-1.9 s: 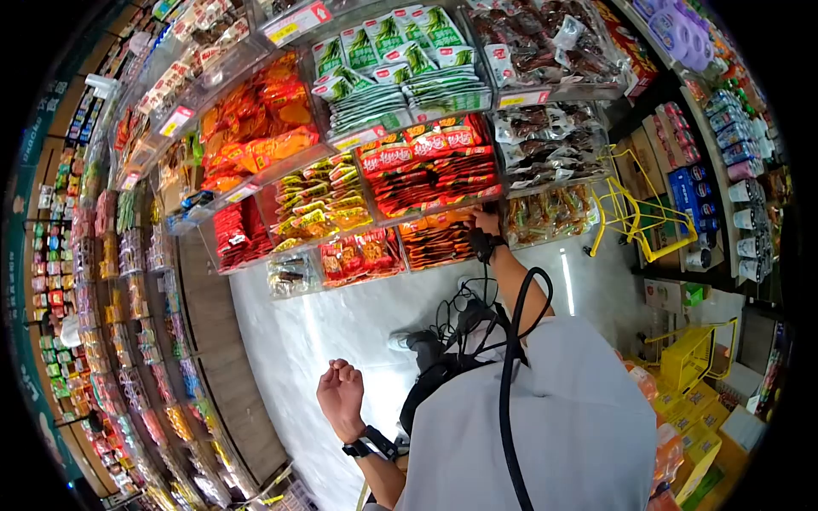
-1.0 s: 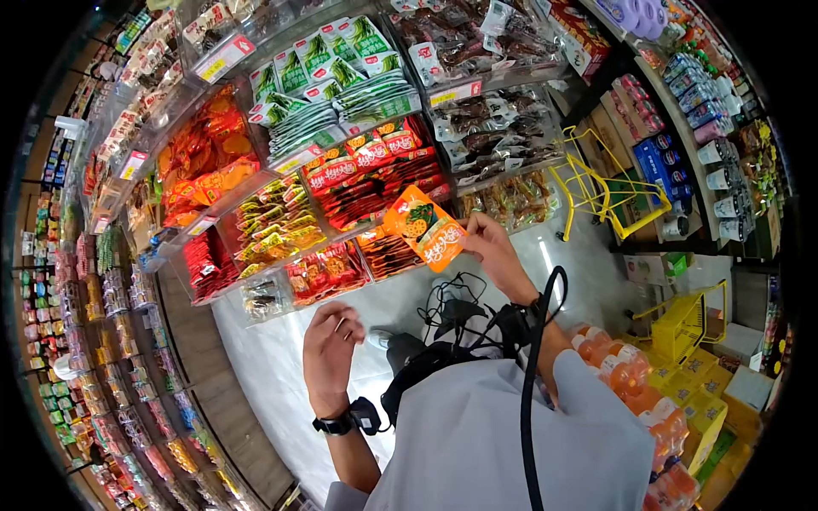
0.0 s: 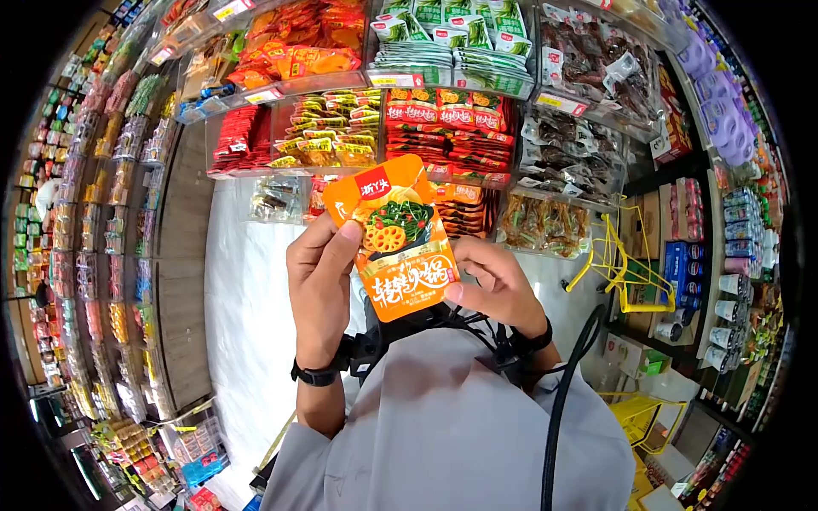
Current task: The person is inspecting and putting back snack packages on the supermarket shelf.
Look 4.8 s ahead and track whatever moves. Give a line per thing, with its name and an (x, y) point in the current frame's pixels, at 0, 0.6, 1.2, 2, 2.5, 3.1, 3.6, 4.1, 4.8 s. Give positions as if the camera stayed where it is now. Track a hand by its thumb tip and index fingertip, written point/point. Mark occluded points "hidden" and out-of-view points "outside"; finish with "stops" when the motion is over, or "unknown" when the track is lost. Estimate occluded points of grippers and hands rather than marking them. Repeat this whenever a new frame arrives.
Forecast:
orange hot pot snack packet: (391, 238) (397, 242) (388, 204) (399, 229) (407, 237) (406, 245) stops
left hand: (348, 218)/(366, 206) (358, 225)/(371, 217) (362, 214)/(364, 181) (365, 221)/(379, 196) (377, 223)/(391, 201) (375, 230)/(387, 200) (373, 231)/(386, 202) stops
right hand: (447, 289)/(439, 269) (436, 293)/(427, 260) (422, 279)/(396, 246) (459, 228)/(464, 189) (448, 246)/(458, 198) (440, 253)/(451, 206) (440, 256)/(450, 208) stops

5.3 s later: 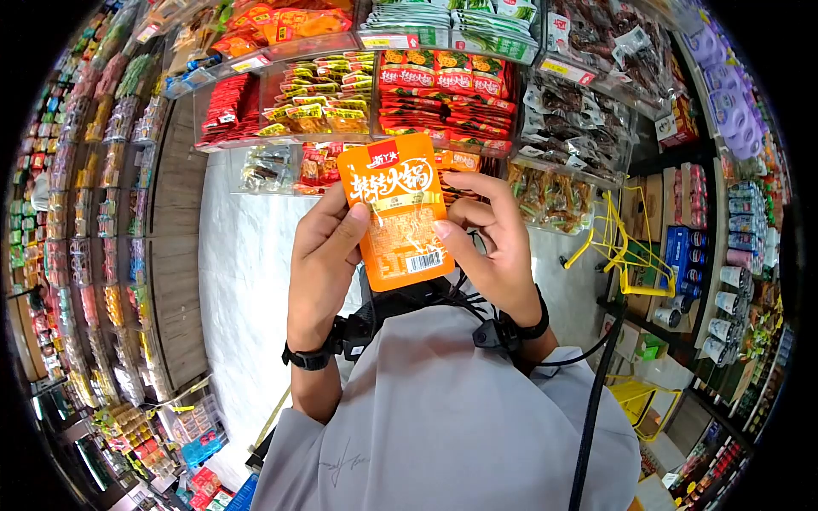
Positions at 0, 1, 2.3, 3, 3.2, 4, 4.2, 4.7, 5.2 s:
orange hot pot snack packet: (396, 211) (399, 208) (400, 210) (491, 194) (512, 190) (426, 176) (422, 177) (334, 191) (334, 224)
left hand: (361, 194)/(378, 169) (360, 194)/(380, 171) (362, 200)/(378, 178) (320, 216)/(324, 193) (325, 224)/(334, 205) (281, 257)/(298, 248) (268, 254)/(285, 247) (276, 225)/(289, 210) (319, 232)/(320, 210)
right hand: (441, 224)/(449, 173) (440, 224)/(446, 176) (434, 226)/(444, 177) (498, 192)/(493, 169) (517, 189)/(510, 164) (434, 169)/(435, 170) (430, 166)/(432, 169) (351, 184)/(350, 181) (344, 215)/(338, 196)

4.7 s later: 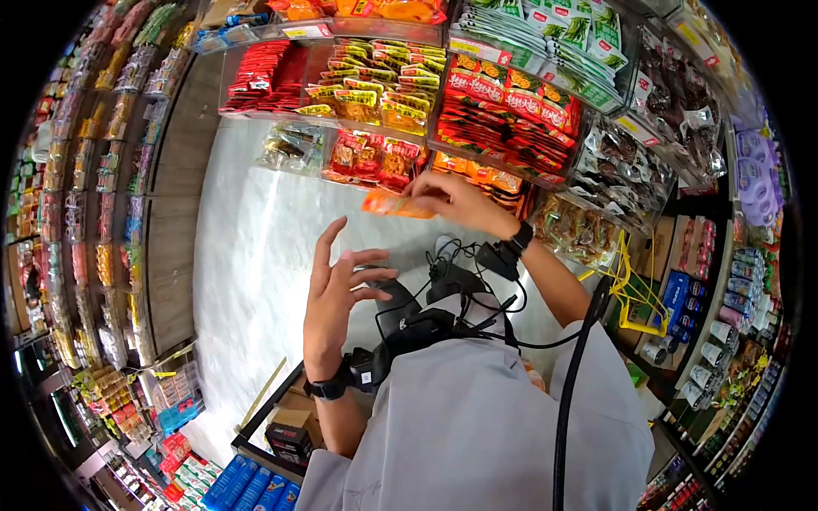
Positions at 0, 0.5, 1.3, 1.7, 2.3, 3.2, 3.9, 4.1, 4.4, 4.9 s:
orange hot pot snack packet: (397, 204) (408, 252) (465, 191) (451, 183) hidden hidden hidden hidden hidden hidden
left hand: (347, 247)/(354, 224) (390, 257)/(393, 232) (385, 266)/(383, 239) unknown
right hand: (418, 201)/(416, 196) (421, 244)/(416, 221) (474, 183)/(480, 189) (461, 181)/(466, 186) (464, 184)/(468, 190) (453, 193)/(456, 196) (447, 192)/(452, 198) (446, 192)/(451, 197) (451, 194)/(456, 199) (502, 149)/(504, 147)

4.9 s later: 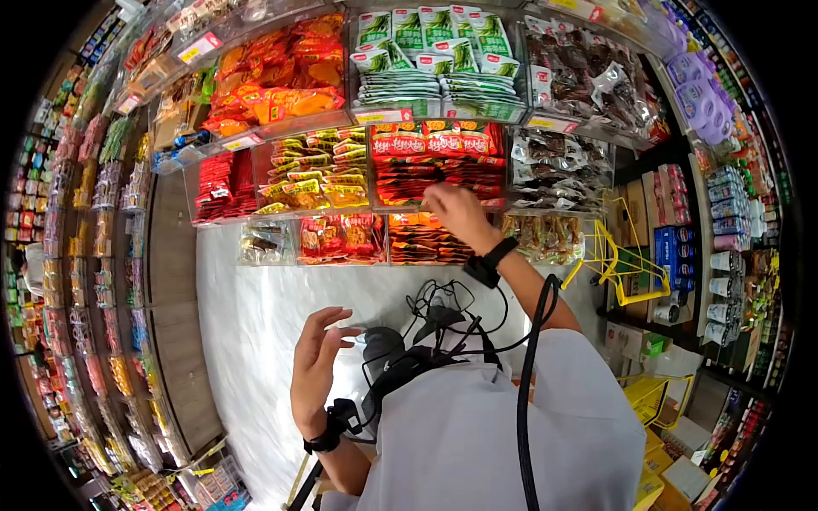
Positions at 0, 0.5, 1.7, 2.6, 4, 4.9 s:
red hot pot snack packet: (470, 141) (459, 140) (386, 379) (356, 397) (376, 346) (385, 356)
left hand: (337, 325)/(342, 307) (334, 327)/(340, 309) (347, 353)/(371, 341) (324, 359)/(341, 332) (328, 333)/(342, 342) (342, 333)/(347, 353)
right hand: (430, 197)/(432, 195) (450, 143)/(452, 138) (420, 347)/(430, 353) (413, 366)/(397, 342) (417, 322)/(432, 336) (425, 329)/(432, 342)

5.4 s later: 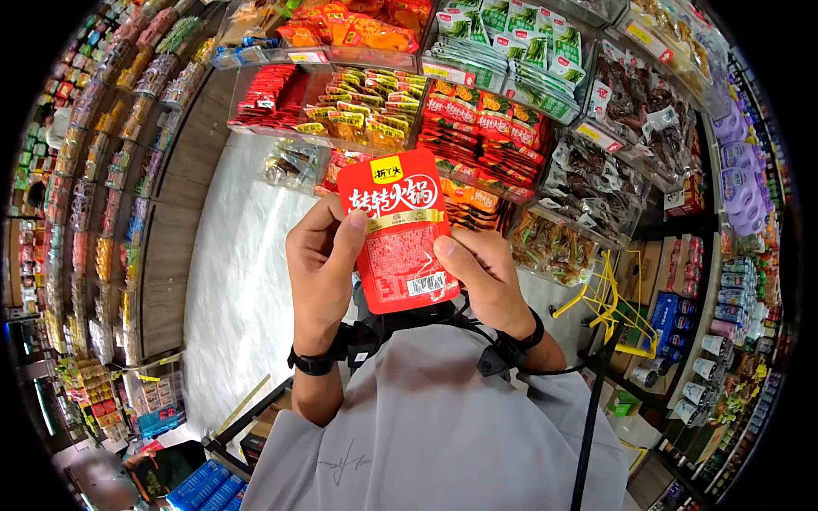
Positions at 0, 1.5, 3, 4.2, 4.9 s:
red hot pot snack packet: (399, 231) (380, 238) (418, 236) (470, 160) hidden
left hand: (359, 204)/(356, 230) (341, 215)/(342, 236) (405, 227)/(416, 220) (348, 220)/(359, 225) (326, 229)/(340, 234)
right hand: (442, 237)/(431, 259) (419, 241)/(424, 272) (444, 251)/(461, 204) (490, 158)/(493, 151) (459, 162)/(464, 163)

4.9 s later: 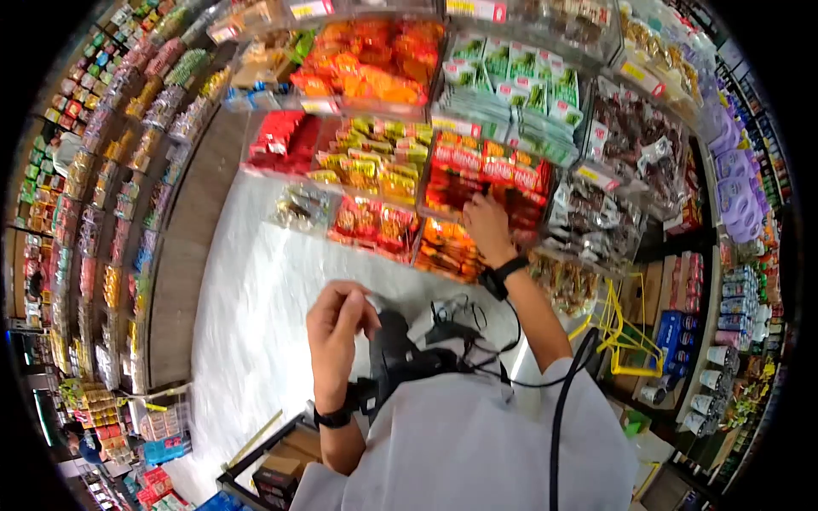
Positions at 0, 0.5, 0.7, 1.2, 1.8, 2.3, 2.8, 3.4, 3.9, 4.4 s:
green and white snack packet: hidden hidden hidden hidden hidden hidden hidden (576, 89) (554, 277) (612, 361)
left hand: (355, 289)/(367, 293) (373, 272)/(383, 277) (377, 269)/(389, 273) (381, 262)/(391, 269) (376, 252)/(387, 260) (379, 252)/(389, 261) (364, 263)/(372, 269) (387, 263)/(394, 269) (533, 285)/(535, 258) (600, 362)/(610, 344)
right hand: (468, 211)/(472, 212) (466, 208)/(467, 204) (462, 210)/(462, 205) (462, 208)/(462, 201) (463, 211)/(462, 206) (461, 211)/(464, 207) (540, 86)/(543, 87) (574, 98)/(582, 91) (574, 279)/(585, 270) (630, 374)/(628, 368)

